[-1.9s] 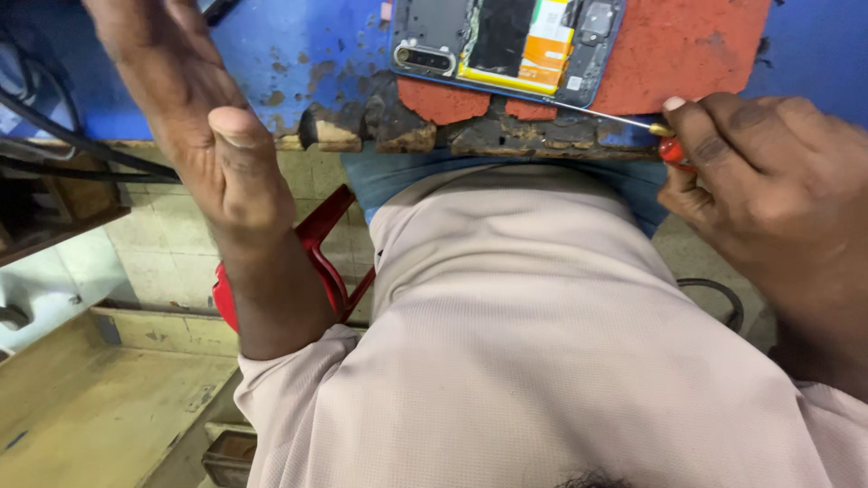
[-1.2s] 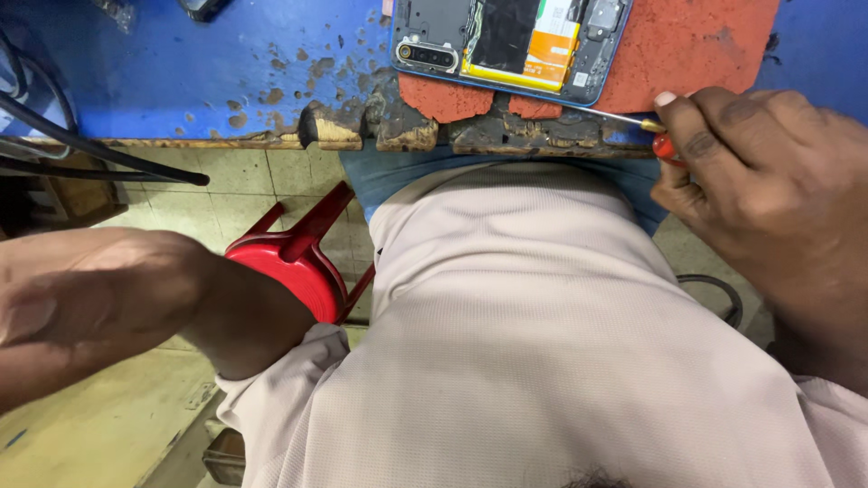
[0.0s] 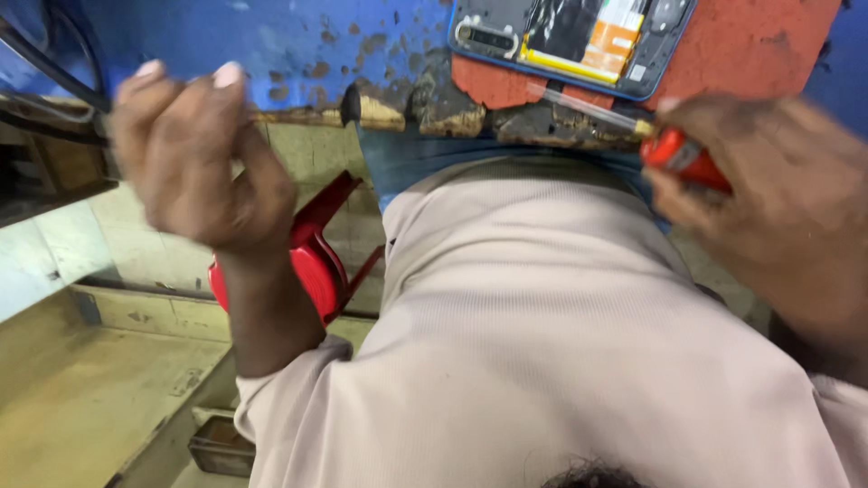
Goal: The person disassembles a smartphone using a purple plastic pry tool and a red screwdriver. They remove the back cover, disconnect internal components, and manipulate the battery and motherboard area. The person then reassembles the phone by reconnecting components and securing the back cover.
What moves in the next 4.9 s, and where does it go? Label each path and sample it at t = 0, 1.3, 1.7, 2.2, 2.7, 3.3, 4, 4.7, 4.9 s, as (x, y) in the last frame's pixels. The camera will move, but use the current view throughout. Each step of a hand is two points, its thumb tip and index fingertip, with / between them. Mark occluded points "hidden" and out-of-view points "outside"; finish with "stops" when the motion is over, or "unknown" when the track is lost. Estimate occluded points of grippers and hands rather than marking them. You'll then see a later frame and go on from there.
red-handled screwdriver: (670, 149) (625, 145) (619, 145) (629, 147) (644, 144) (644, 148) (673, 150) (695, 155) (702, 157)
left hand: (251, 93)/(245, 86) (580, 166)/(564, 81) (583, 164)/(566, 80) (583, 167)/(583, 90) (583, 166)/(588, 96) (592, 170)/(598, 98) (605, 173)/(623, 105) (627, 178)/(650, 112) (624, 175)/(655, 116)
right hand: (650, 188)/(667, 123) (628, 167)/(631, 104) (619, 168)/(624, 102) (629, 172)/(638, 110) (650, 163)/(651, 107) (654, 165)/(652, 108) (683, 161)/(678, 108) (705, 164)/(704, 114) (711, 162)/(707, 114)

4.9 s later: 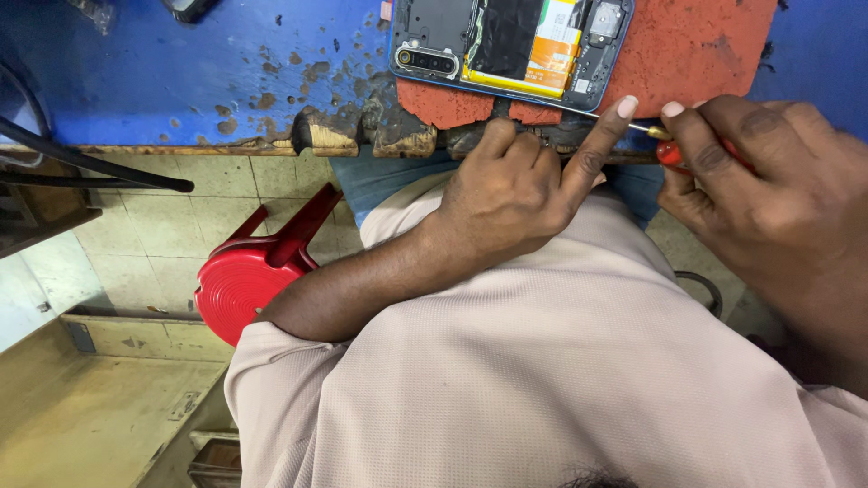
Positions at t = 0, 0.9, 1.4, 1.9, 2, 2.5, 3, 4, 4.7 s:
red-handled screwdriver: (670, 150) (628, 141) (602, 142) (589, 141) (588, 139) (582, 138) (577, 137) (562, 138) (576, 204)
left hand: (596, 171)/(623, 111) (558, 163)/(555, 84) (535, 153)/(525, 83) (528, 149)/(507, 75) (528, 148)/(506, 73) (524, 144)/(498, 67) (522, 143)/(499, 66) (514, 144)/(495, 67) (443, 170)/(453, 154)
right hand: (679, 155)/(672, 108) (638, 154)/(631, 102) (618, 155)/(607, 99) (600, 158)/(590, 96) (602, 155)/(589, 93) (597, 158)/(583, 91) (593, 155)/(580, 90) (576, 153)/(569, 88) (580, 227)/(564, 162)

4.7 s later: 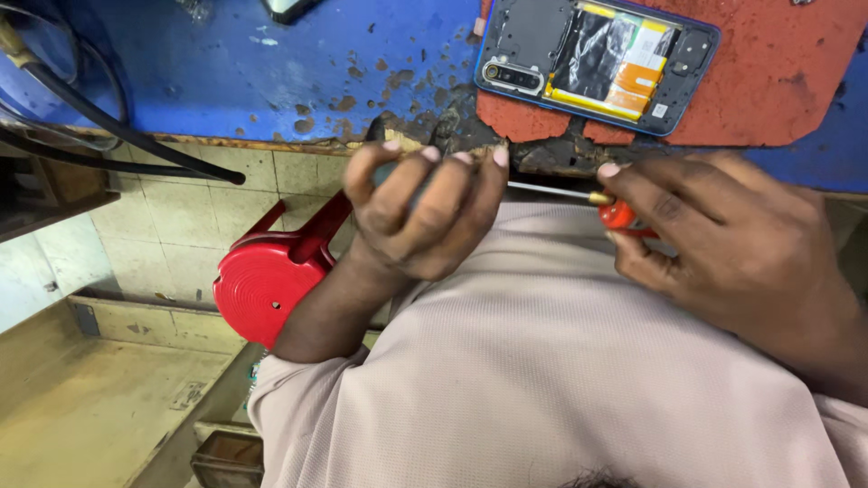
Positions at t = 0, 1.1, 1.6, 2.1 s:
red-handled screwdriver: (618, 213) (824, 151) hidden hidden
blue smartphone with exposed battery: (597, 61) (597, 61) (581, 56) (569, 61)
left hand: (485, 174)/(498, 159) (392, 88)/(367, 82) (518, 96)/outside (516, 110)/outside
right hand: (620, 236)/(610, 171) (758, 184)/(819, 110) unknown

